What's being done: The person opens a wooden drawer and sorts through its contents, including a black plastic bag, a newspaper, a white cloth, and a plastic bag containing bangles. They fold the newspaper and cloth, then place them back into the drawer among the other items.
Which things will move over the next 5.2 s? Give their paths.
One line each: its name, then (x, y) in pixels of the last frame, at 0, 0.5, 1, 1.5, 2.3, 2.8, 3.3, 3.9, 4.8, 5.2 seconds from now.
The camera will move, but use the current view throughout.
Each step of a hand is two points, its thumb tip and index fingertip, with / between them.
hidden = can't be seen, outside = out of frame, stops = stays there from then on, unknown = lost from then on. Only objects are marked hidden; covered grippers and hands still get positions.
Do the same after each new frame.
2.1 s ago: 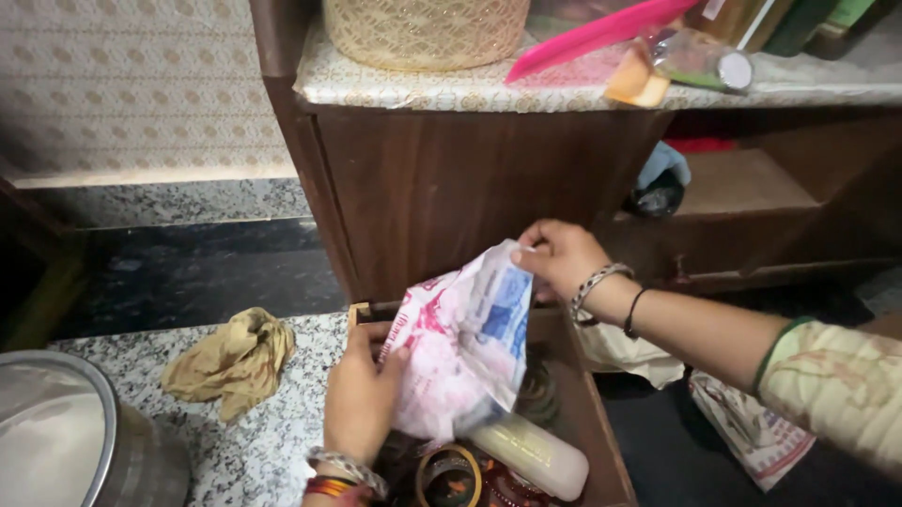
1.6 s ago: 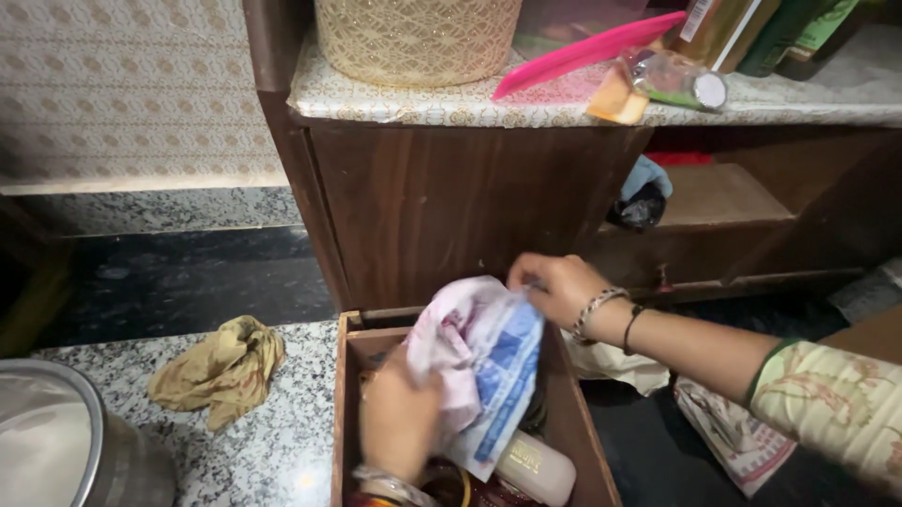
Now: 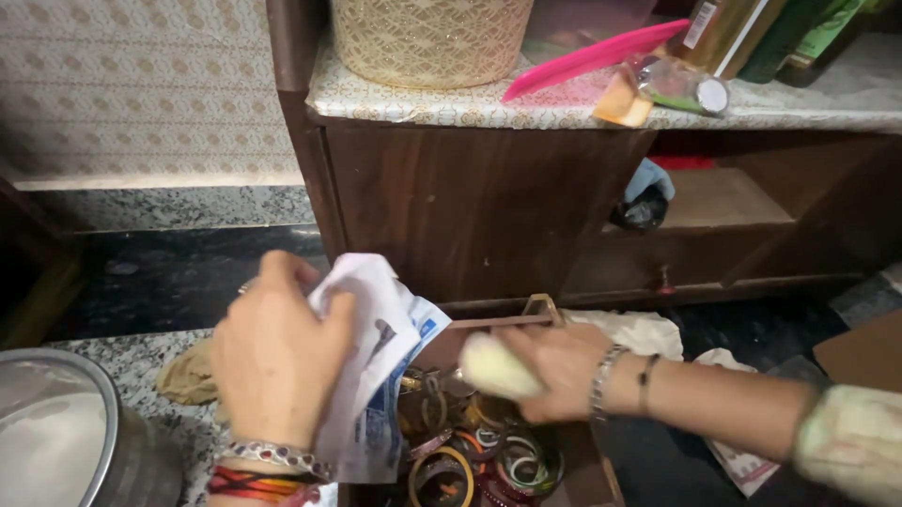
white plastic bag with pink and blue print: (372, 359) (365, 304) (276, 315) (286, 376) (296, 389) (299, 406) (275, 410) (288, 439) (273, 451) (285, 438)
cream oblong glasses case: (499, 369) (643, 382) (644, 473) stops
bunch of yellow and dark bangles: (441, 479) (441, 479) (441, 479) (456, 445) (479, 396) (336, 351) hidden hidden hidden hidden
bunch of dark maroon bangles: hidden hidden hidden hidden outside outside outside (400, 503) (278, 372) (293, 371)
left hand: (338, 291)/(304, 285) (360, 218)/(325, 210) (337, 369)/(323, 277) (332, 416)/(322, 386) (313, 414)/(282, 386) (307, 333)/(287, 316) (248, 342)/(214, 319) (272, 400)/(249, 364) (233, 391)/(178, 328) (270, 366)/(217, 322)
right hand: (530, 414)/(507, 339) (663, 411)/(668, 369) (515, 367)/(509, 342) (453, 505)/(389, 455) (462, 385)/(452, 382) (324, 342)/(318, 338) (375, 376)/(386, 370) (431, 490)/(402, 462) (295, 356)/(312, 359) (291, 358)/(299, 342)

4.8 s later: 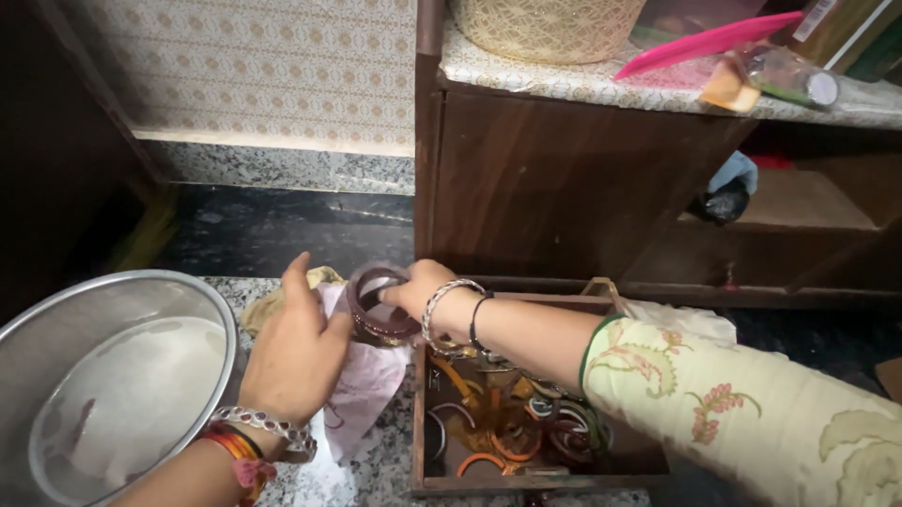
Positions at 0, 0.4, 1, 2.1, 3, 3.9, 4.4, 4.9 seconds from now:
white plastic bag with pink and blue print: (361, 377) (375, 365) (375, 320) (350, 335) (350, 335) (350, 335) (350, 335) (349, 327)
small crumpled paper wrapper: hidden hidden hidden (447, 338) (440, 335) (435, 333) (438, 336) (413, 316)
left hand: (341, 314)/(294, 255) (378, 295)/(329, 253) (405, 361)/(387, 301) (458, 358)/(427, 335) (424, 342)/(416, 351) (413, 330)/(408, 354) (413, 327)/(410, 350) (405, 332)/(382, 314)
right hand: (383, 297)/(394, 303) (377, 300)/(382, 287) (502, 382)/(503, 375) (468, 366)/(473, 351) (455, 331)/(456, 324) (466, 335)/(466, 330) (468, 347)/(468, 339) (427, 334)/(421, 309)

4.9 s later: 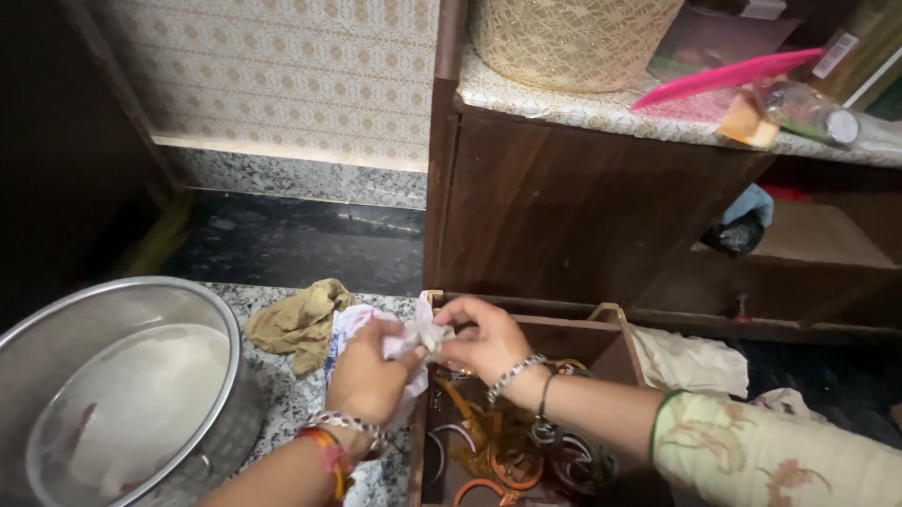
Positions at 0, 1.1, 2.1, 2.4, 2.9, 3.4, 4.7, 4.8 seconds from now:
white plastic bag with pink and blue print: (364, 345) (384, 356) (395, 349) (396, 348) (395, 364) (395, 354) stops
small crumpled paper wrapper: (427, 337) hidden hidden hidden hidden hidden (488, 395) (488, 395)
left hand: (419, 353)/(396, 333) (479, 391)/(459, 316) (479, 396)/(472, 324) (471, 394)/(466, 326) (380, 400)/(351, 308) (385, 375)/(353, 292) (454, 362)/(421, 290) (452, 364)/(421, 293)
right hand: (441, 356)/(436, 329) (564, 426)/(571, 363) (613, 435)/(549, 374) (590, 409)/(555, 373) (509, 383)/(499, 377) (375, 408)/(379, 405) (597, 425)/(558, 374) (614, 438)/(563, 371)

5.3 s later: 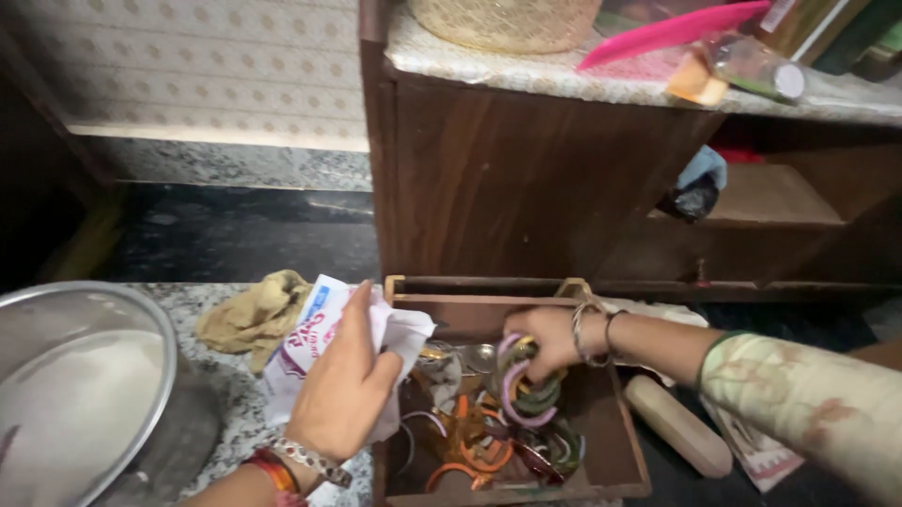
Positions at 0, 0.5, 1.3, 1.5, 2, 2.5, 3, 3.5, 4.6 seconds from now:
white plastic bag with pink and blue print: (333, 345) (316, 344) (290, 334) (299, 334) (340, 342) stops
bunch of lilac, green and yellow bangles: (527, 380) (353, 312) hidden hidden hidden hidden hidden hidden hidden
sheer orange drawstring pouch: (471, 430) (471, 430) (471, 430) (471, 430) (504, 390) (524, 355) (557, 311) (532, 309) (527, 341)
left hand: (390, 355)/(360, 278) (295, 294)/(236, 248) (368, 328)/(324, 261) (397, 351)/(369, 304) (476, 378)/(474, 365) (511, 411)/(487, 403) (442, 372)/(440, 370) (502, 348)/(515, 322) (464, 366)/(465, 363)
right hand: (540, 385)/(512, 348) (343, 322)/(377, 278) (365, 338)/(359, 315) (472, 361)/(477, 348) (532, 380)/(533, 368) (510, 354)/(517, 342) (546, 235)/(542, 255) (536, 205)/(523, 222) (525, 311)/(515, 304)

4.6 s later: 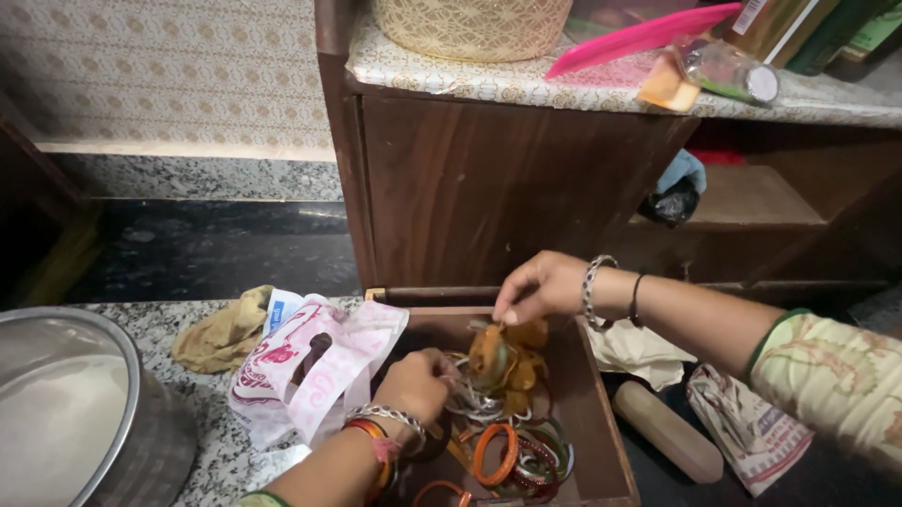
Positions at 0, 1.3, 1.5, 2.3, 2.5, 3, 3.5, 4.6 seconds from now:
sheer orange drawstring pouch: (507, 359) (503, 310) (504, 315) (476, 328) (474, 288) (482, 445) (464, 443) (493, 392)
left hand: (450, 381)/(452, 377) (467, 326)/(468, 316) (450, 335)/(451, 330) (473, 302)/(449, 283) (482, 360)/(483, 333) (433, 397)/(458, 368) (432, 401)/(437, 393) (478, 252)/(472, 232)
right hand: (511, 323)/(500, 316) (517, 243)/(514, 250) (544, 244)/(548, 261) (468, 298)/(465, 292) (491, 195)/(486, 203) (535, 402)/(526, 399) (511, 396)/(528, 375) (504, 366)/(480, 364)

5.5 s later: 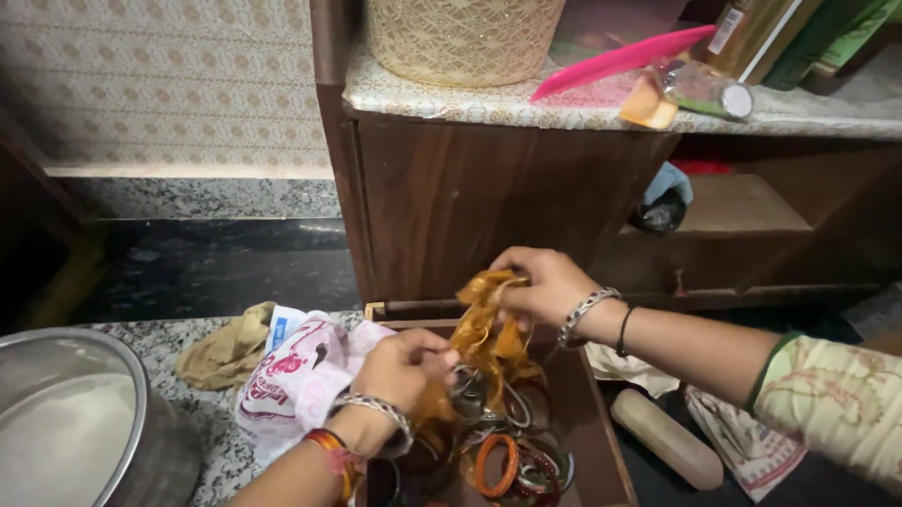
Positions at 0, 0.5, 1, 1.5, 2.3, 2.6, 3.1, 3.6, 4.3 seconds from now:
sheer orange drawstring pouch: (482, 335) (456, 345) (472, 368) (469, 357) (466, 359) (460, 354) (470, 355) (463, 352) (462, 366)
left hand: (455, 355)/(455, 357) (377, 321)/(376, 323) (451, 326)/(442, 326) (455, 352)/(442, 336) (437, 330)/(450, 329) (434, 326)/(434, 324) (435, 350)/(441, 327) (440, 327)/(434, 328) (448, 338)/(453, 333)
right hand: (499, 297)/(492, 286) (558, 357)/(548, 330) (460, 338)/(451, 318) (480, 333)/(465, 302) (471, 315)/(472, 300) (468, 322)/(466, 304) (471, 317)/(466, 301) (474, 336)/(466, 304) (475, 317)/(468, 313)

